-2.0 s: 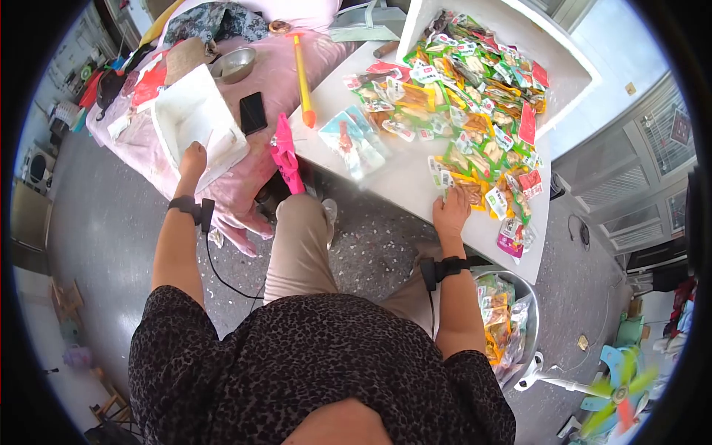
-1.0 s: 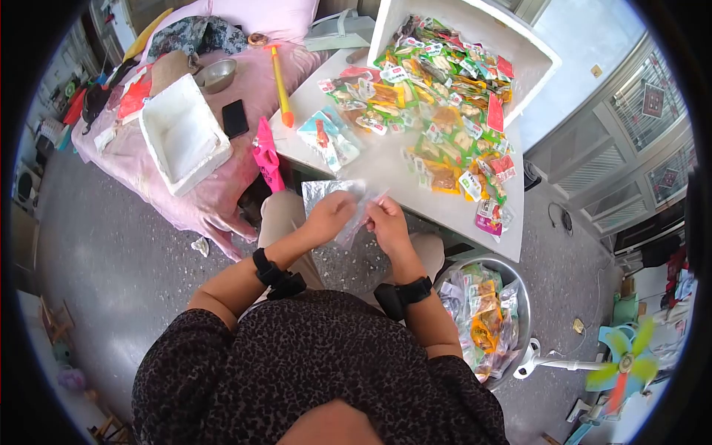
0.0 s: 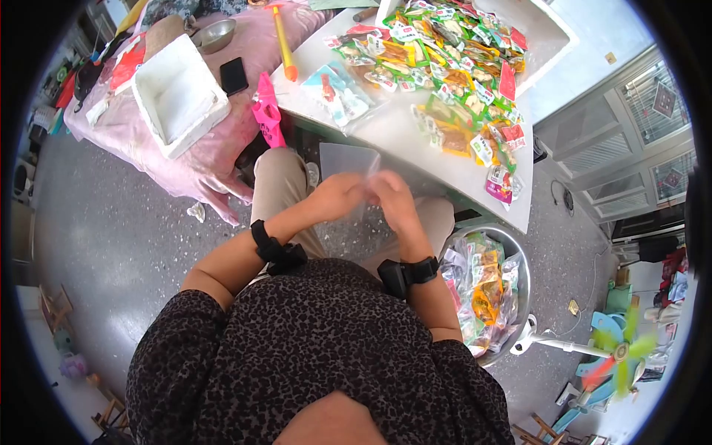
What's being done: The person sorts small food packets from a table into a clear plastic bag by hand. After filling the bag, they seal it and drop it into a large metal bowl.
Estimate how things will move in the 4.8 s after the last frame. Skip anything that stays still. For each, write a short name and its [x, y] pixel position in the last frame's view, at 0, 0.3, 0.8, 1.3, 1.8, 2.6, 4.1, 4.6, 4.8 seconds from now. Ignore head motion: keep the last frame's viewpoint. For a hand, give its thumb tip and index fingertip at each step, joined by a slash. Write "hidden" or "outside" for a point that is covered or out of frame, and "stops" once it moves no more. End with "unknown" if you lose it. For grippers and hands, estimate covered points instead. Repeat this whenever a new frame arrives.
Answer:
clear plastic zip bag: [349, 170] [352, 172] [338, 144] [348, 84] [352, 100] [358, 125] [363, 137] [382, 114] [387, 110]
yellow snack packet: [458, 141] [458, 141] [458, 141] [458, 141] [464, 139] [433, 157] [419, 160] [420, 154] [425, 145]
left hand: [364, 188]/[366, 189] [346, 169]/[348, 170] [350, 165]/[350, 160] [376, 120]/[374, 117] [387, 131]/[384, 130] [402, 140]/[397, 142] [417, 145]/[412, 147] stops
right hand: [375, 179]/[368, 181] [387, 173]/[383, 177] [365, 155]/[362, 154] [395, 119]/[398, 116] [441, 138]/[445, 134] [458, 164]/[456, 153] [435, 161]/[431, 151] [429, 165]/[426, 150] [436, 157]/[433, 140]

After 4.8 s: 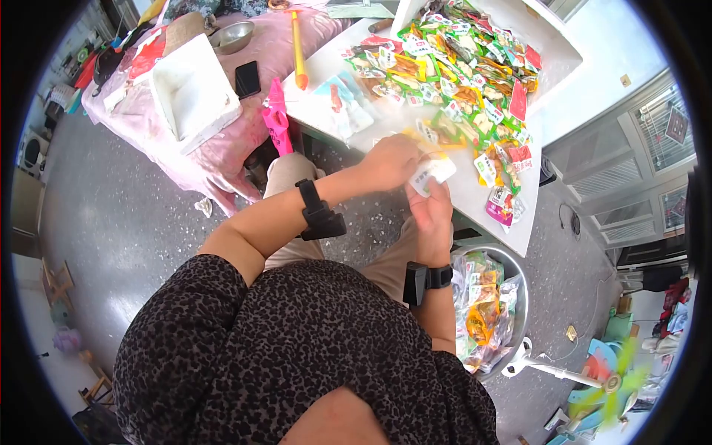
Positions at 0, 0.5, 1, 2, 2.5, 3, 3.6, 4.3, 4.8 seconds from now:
clear plastic zip bag: [387, 126] [396, 124] [399, 133] [417, 104] [406, 127] [409, 146] [411, 145] stops
yellow snack packet: [423, 162] [417, 144] [401, 144] [412, 114] [397, 130] [405, 140] stops
yellow snack packet: [442, 137] [442, 137] [442, 137] [454, 136] [477, 163] [484, 187] [467, 189] [462, 189] [445, 190]
left hand: [413, 162]/[409, 163] [421, 164]/[420, 161] [425, 170]/[421, 169] [436, 74]/[438, 77] [435, 138]/[434, 141] [443, 171]/[440, 172] [444, 171]/[440, 171] [450, 175]/[446, 174] [448, 186]/[445, 185]
right hand: [432, 176]/[432, 159] [425, 165]/[426, 143] [424, 158]/[420, 145] [420, 137]/[427, 133] [481, 178]/[481, 173] [500, 209]/[500, 196] [486, 207]/[486, 194] [470, 204]/[471, 195] [455, 199]/[450, 192]

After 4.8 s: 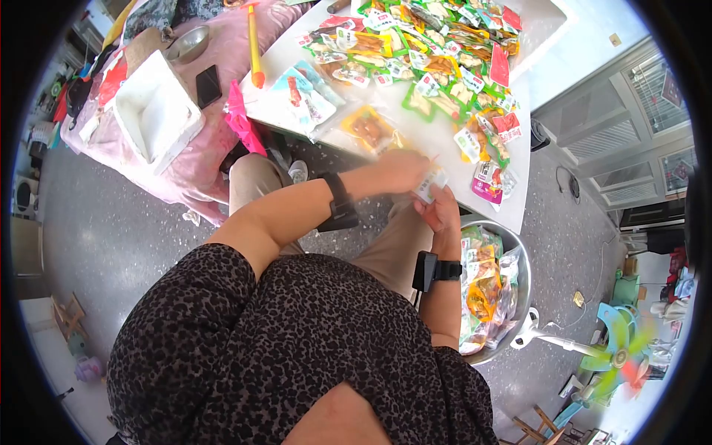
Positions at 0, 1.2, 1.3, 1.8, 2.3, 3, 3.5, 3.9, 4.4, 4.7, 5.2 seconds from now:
yellow snack packet: [421, 176] [369, 131] [372, 130] [376, 128] [372, 130] [370, 129] [376, 135] stops
yellow snack packet: [472, 144] [472, 144] [472, 144] [470, 134] [475, 129] [439, 161] [434, 210] [420, 231] [434, 209] [450, 199] [435, 189]
left hand: [422, 171]/[420, 170] [419, 156]/[418, 153] [418, 157]/[415, 154] [404, 169]/[403, 166] [399, 170]/[399, 167] [416, 153]/[420, 144] [410, 203]/[420, 197] [405, 233]/[414, 231] [404, 187]/[415, 174] [403, 178]/[404, 167] [408, 166]/[407, 164]
right hand: [433, 184]/[427, 175] [403, 149]/[403, 142] [406, 152]/[406, 148] [455, 146]/[479, 132] [482, 137]/[485, 130] [464, 167]/[460, 156] [477, 206]/[454, 202] [448, 227]/[431, 212] [453, 222]/[457, 208] [465, 211]/[470, 200] [447, 197]/[452, 187]

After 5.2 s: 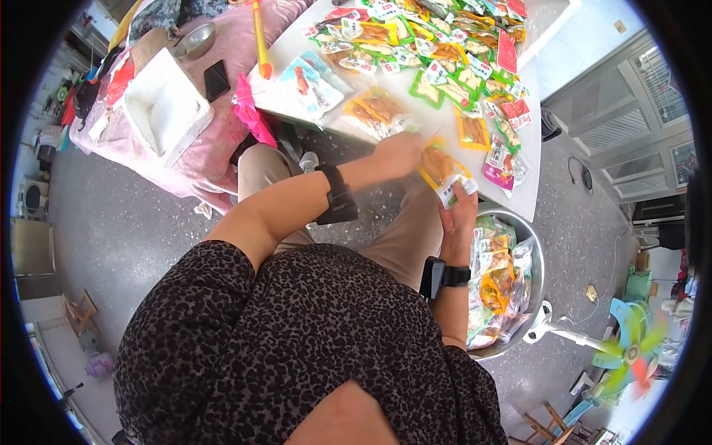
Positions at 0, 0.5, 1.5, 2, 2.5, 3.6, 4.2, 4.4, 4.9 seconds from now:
clear plastic zip bag: [385, 122] [380, 119] [381, 125] [381, 125] [383, 125] [380, 129] [384, 131] [388, 135] [413, 128]
yellow snack packet: [445, 172] [434, 156] [424, 153] [427, 154] [386, 125] [377, 121] [379, 123] [383, 126] [403, 129]
left hand: [417, 150]/[416, 148] [420, 149]/[421, 143] [418, 151]/[420, 145] [419, 155]/[426, 145] [418, 162]/[417, 157] [398, 190]/[413, 165] [393, 180]/[410, 163] [393, 181]/[410, 167] [410, 118]/[416, 116]
right hand: [458, 182]/[463, 171] [446, 159]/[447, 147] [432, 153]/[434, 140] [439, 159]/[440, 144] [417, 155]/[412, 148] [432, 157]/[430, 150] [441, 145]/[442, 142] [445, 159]/[445, 155] [469, 134]/[466, 129]

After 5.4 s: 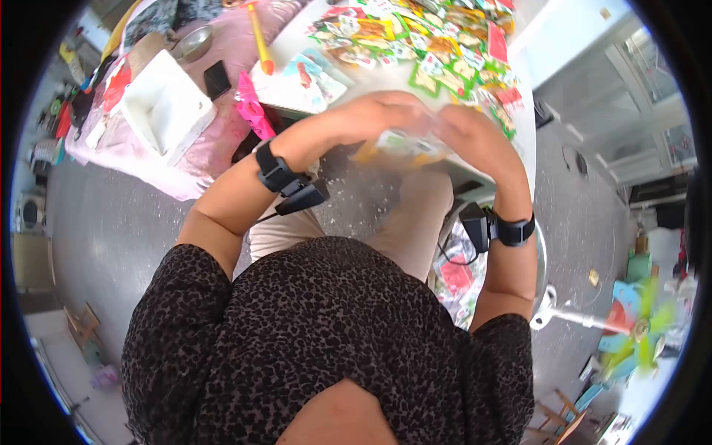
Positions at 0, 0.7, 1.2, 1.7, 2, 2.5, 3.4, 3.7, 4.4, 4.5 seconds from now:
clear plastic zip bag: [403, 145] [515, 257] [461, 296] [531, 263] [492, 227] hidden hidden hidden hidden hidden
yellow snack packet: [400, 147] [510, 264] [458, 299] [528, 265] hidden hidden hidden hidden hidden hidden
clear plastic zip bag: hidden hidden hidden hidden hidden hidden [186, 117] [184, 121] [282, 124] [299, 138]
left hand: [418, 110]/[427, 117] [317, 144]/[320, 136] [302, 147]/[303, 138] [300, 147]/[299, 138] [299, 147]/[298, 138] [290, 148]/[289, 141] [178, 127]/[176, 125] [173, 122]/[172, 125] [289, 141]/[293, 142] [309, 153]/[312, 156]
right hand: [439, 130]/[443, 123] [526, 263]/[526, 265] [481, 297]/[482, 300] [546, 261]/[546, 261] [479, 238]/[478, 240] [465, 197]/[469, 193] [414, 188]/[417, 180] [413, 187]/[416, 179] [338, 146]/[338, 140] [323, 146]/[321, 145]

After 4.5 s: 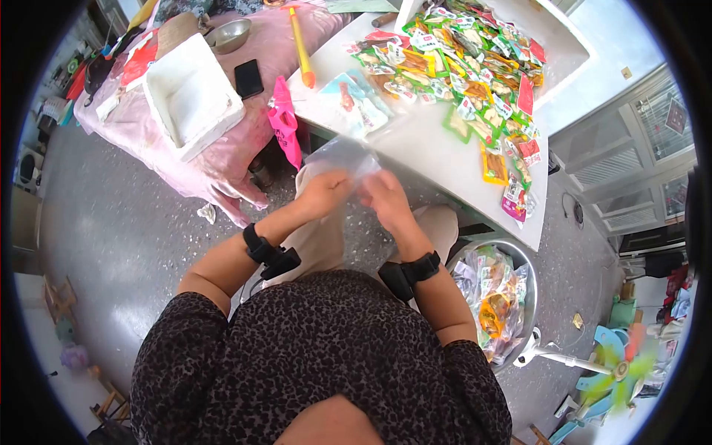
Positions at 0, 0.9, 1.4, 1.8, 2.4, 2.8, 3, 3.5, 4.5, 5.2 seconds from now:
clear plastic zip bag: [343, 165] [351, 170] [351, 177] [349, 176] [338, 84] [373, 97] [381, 100] [380, 104] [397, 133] [411, 142]
green snack packet: [482, 128] [482, 128] [482, 128] [482, 128] [482, 128] [482, 128] [482, 128] [485, 127] [461, 162] [439, 159]
left hand: [351, 182]/[353, 185] [379, 203]/[379, 184] [377, 197]/[379, 192] [376, 195]/[376, 192] [360, 124]/[372, 114] [396, 131]/[392, 129] [398, 134]/[395, 132] [398, 133]/[395, 133] [433, 149]/[426, 147] [446, 167]/[443, 165]
right hand: [368, 178]/[364, 176] [386, 177]/[381, 179] [389, 180]/[383, 181] [387, 182]/[381, 185] [399, 126]/[394, 127] [443, 122]/[444, 122] [464, 119]/[475, 119] [466, 111]/[470, 112] [485, 174]/[483, 168] [455, 178]/[452, 173]

